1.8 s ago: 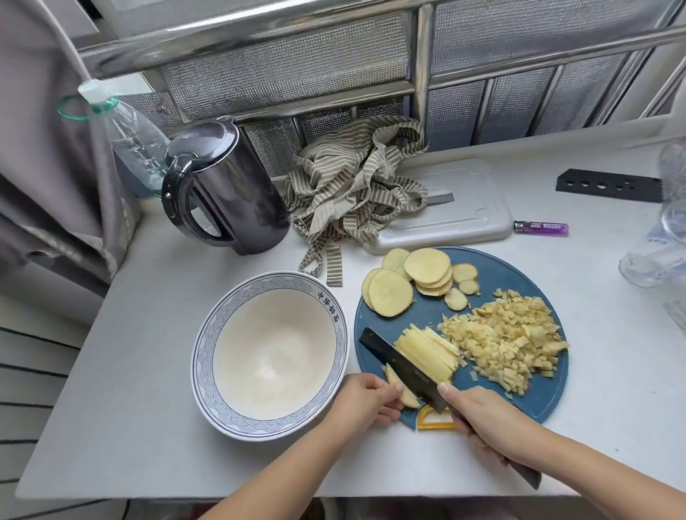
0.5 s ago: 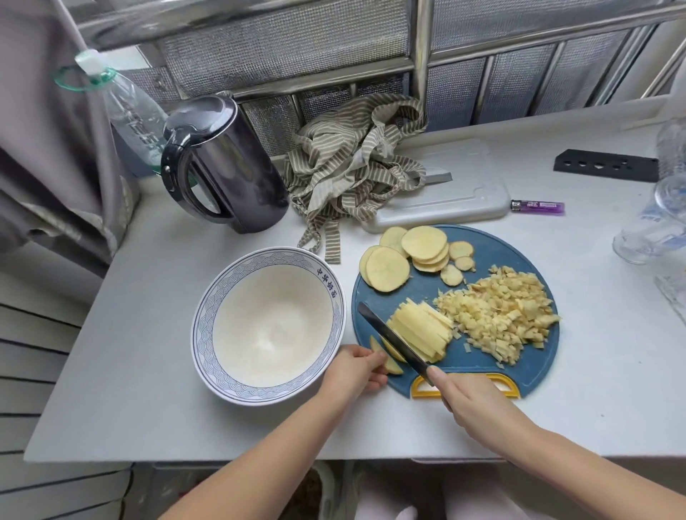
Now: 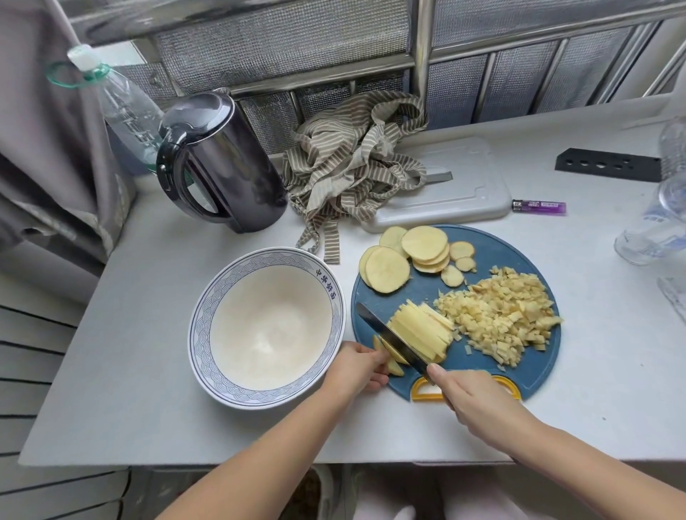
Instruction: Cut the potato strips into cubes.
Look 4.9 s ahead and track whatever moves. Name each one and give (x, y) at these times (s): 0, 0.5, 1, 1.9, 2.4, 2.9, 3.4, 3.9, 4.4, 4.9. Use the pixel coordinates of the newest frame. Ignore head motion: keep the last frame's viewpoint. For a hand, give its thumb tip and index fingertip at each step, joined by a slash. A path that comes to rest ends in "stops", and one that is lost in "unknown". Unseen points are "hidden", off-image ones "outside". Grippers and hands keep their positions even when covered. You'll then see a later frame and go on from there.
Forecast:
black kitchen knife: (418, 363) (414, 365) (412, 365) (410, 362) (408, 362) (414, 364) (447, 364) (443, 380) (433, 380) (429, 388)
left hand: (390, 349)/(383, 359) (395, 352)/(386, 362) (392, 353)/(391, 372) (391, 351)/(396, 366) (391, 351)/(398, 368) (393, 350)/(388, 362) (393, 348)/(384, 360) (389, 366)/(389, 378) (390, 366)/(389, 374) (392, 371)/(392, 375)
right hand: (429, 363)/(452, 402) (424, 368)/(448, 407) (424, 368)/(441, 410) (418, 362)/(437, 405) (417, 362)/(440, 403) (422, 361)/(446, 401) (454, 350)/(482, 395) (448, 370)/(485, 416) (442, 379)/(472, 415) (432, 390)/(449, 423)

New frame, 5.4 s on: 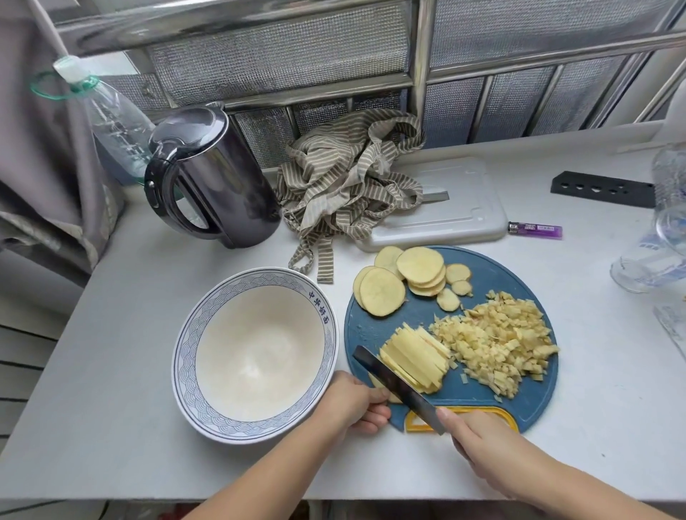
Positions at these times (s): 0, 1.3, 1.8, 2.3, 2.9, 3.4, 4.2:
black kitchen knife: (426, 412) (399, 392) (414, 407) (411, 405) stops
right hand: (434, 401)/(460, 446) (404, 377)/(425, 424) (419, 394)/(448, 443) (417, 399)/(448, 439) (415, 390)/(446, 428) (416, 388)/(441, 437) (411, 382)/(432, 434)

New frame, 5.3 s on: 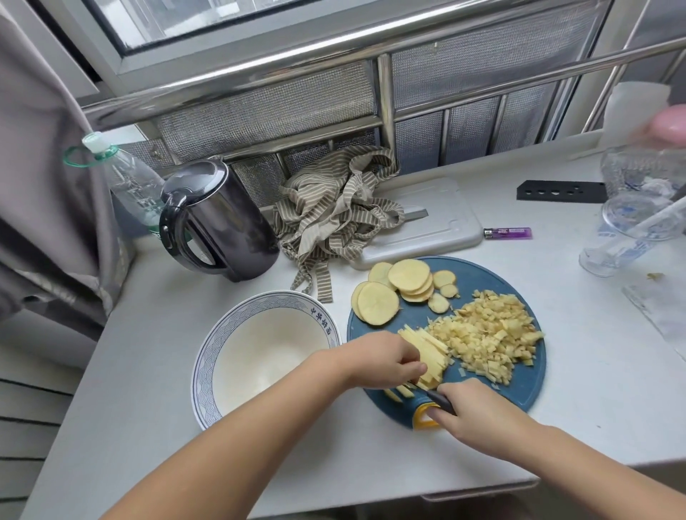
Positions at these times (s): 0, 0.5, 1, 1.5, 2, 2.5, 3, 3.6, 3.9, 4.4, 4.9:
black kitchen knife: (427, 391) (442, 390) (531, 379) (528, 389) (520, 400) (517, 386) (511, 375) (510, 369) (511, 365) stops
left hand: (422, 362)/(406, 374) (431, 344)/(406, 367) (401, 379)/(430, 326) (405, 403)/(442, 331) (414, 388)/(443, 325) (413, 403)/(432, 326) (415, 399)/(428, 324) (411, 377)/(439, 328) (411, 381)/(440, 329) (409, 400)/(429, 315) (414, 402)/(427, 323)
right hand: (424, 407)/(447, 417) (447, 407)/(478, 418) (548, 408)/(584, 430) (534, 416)/(567, 450) (526, 434)/(564, 466) (519, 415)/(546, 449) (510, 400)/(539, 429) (508, 389)/(530, 418) (509, 385)/(528, 415) (512, 381)/(533, 408) (513, 384)/(534, 411)

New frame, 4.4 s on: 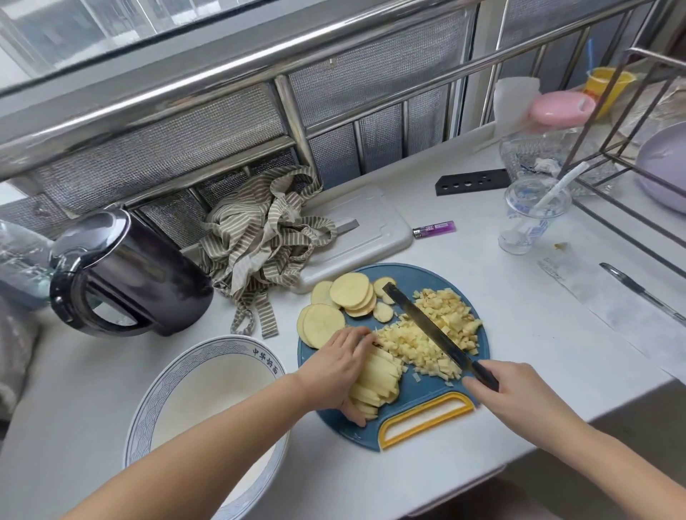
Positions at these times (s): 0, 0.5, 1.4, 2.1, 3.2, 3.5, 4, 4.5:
black kitchen knife: (459, 357) (460, 359) (458, 390) (436, 422) (416, 423) (413, 406) (408, 400) (423, 388)
bunch of potato strips: (374, 377) (375, 378) (367, 386) (360, 391) (367, 389) (367, 390) (373, 386) (373, 391)
left hand: (371, 420)/(375, 327) (376, 421)/(375, 335) (391, 414)/(359, 352) (390, 430)/(343, 353) (388, 418)/(362, 356) (390, 421)/(364, 359) (397, 409)/(362, 354) (368, 356)/(359, 337)
right hand: (460, 377)/(483, 401) (461, 381)/(484, 403) (465, 407)/(511, 435) (442, 440)/(479, 481) (416, 438)/(437, 482) (413, 419)/(438, 460) (410, 417)/(434, 455) (424, 403)/(454, 439)

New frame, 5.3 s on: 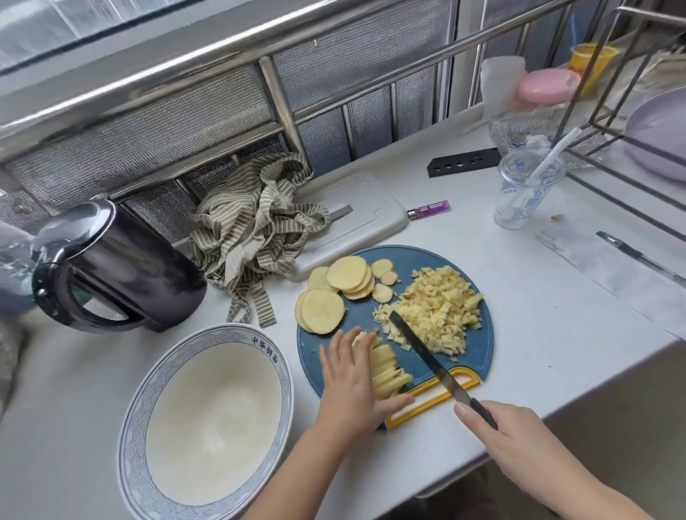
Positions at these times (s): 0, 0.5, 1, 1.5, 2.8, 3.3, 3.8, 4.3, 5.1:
black kitchen knife: (445, 377) (437, 397) (423, 391) (420, 391) (414, 385) (405, 377) (413, 372) (405, 382) (398, 376)
left hand: (414, 394)/(375, 330) (390, 398)/(363, 337) (401, 390)/(368, 334) (396, 385)/(366, 339) (391, 376)/(362, 346) (391, 378)/(364, 346) (391, 377)/(364, 345) (387, 378)/(354, 347) (389, 378)/(359, 348)
right hand: (453, 400)/(494, 435) (443, 418)/(474, 458) (428, 408)/(452, 449) (419, 400)/(440, 436) (423, 391)/(450, 435) (411, 380)/(435, 422) (417, 360)/(441, 408) (416, 384)/(445, 427) (406, 377)/(426, 422)

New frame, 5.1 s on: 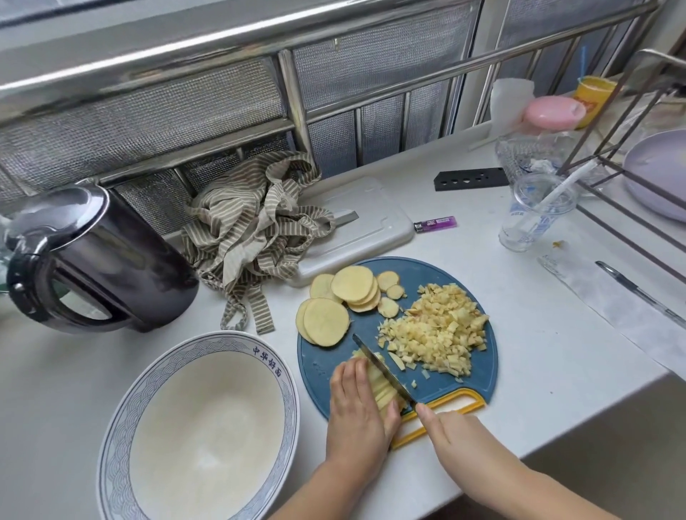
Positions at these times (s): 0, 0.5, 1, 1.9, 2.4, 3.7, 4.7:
black kitchen knife: (407, 397) (415, 402) (428, 415) (406, 410) (402, 406) (422, 398) (403, 413)
left hand: (394, 397)/(363, 363) (394, 397)/(362, 362) (394, 399)/(360, 361) (391, 400)/(357, 363) (393, 400)/(358, 365) (400, 404)/(361, 357) (387, 409)/(349, 367)
right hand: (416, 398)/(435, 446) (424, 391)/(431, 444) (440, 415)/(467, 462) (413, 415)/(428, 461) (405, 405)/(425, 451) (432, 401)/(462, 451) (417, 418)/(434, 463)

